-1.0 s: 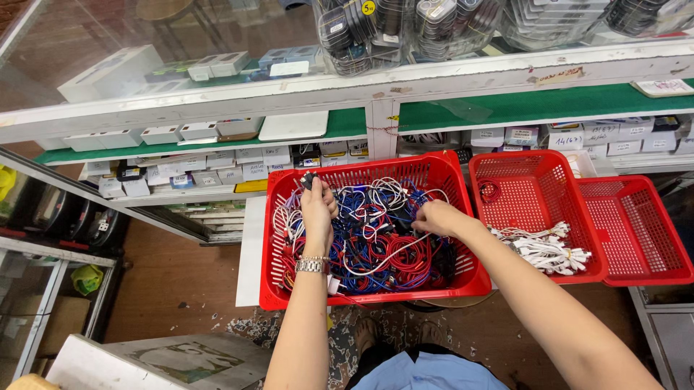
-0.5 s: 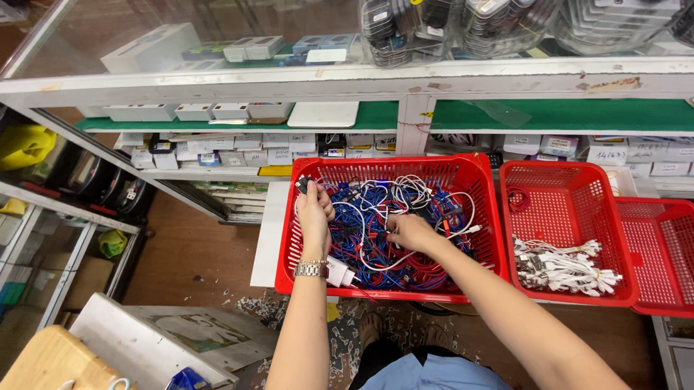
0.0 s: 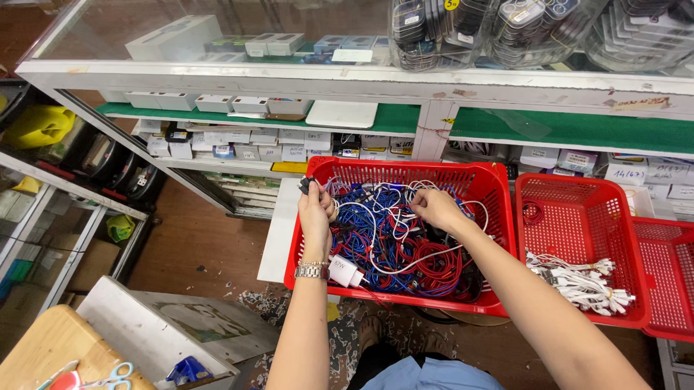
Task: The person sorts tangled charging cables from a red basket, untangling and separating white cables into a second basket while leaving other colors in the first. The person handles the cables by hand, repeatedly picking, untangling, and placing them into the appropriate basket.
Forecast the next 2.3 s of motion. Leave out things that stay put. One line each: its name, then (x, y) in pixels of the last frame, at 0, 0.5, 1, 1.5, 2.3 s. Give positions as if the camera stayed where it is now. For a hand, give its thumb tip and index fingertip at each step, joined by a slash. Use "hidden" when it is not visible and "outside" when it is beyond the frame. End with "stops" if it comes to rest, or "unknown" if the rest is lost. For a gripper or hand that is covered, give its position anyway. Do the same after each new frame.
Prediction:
bunch of cables with black plugs: (307, 185) (313, 183) (389, 189) (413, 197) (461, 191)
blue charging cable: hidden (418, 226) (418, 185) (407, 190) hidden
left hand: (311, 182)/(322, 193) (318, 180)/(329, 191) (396, 193)/(401, 206) (424, 196)/(424, 212) (463, 200)/(457, 217)
right hand: (415, 209)/(416, 207) (420, 225)/(423, 226) (425, 172)/(416, 166) (417, 189)/(408, 186) (445, 182)/(459, 188)

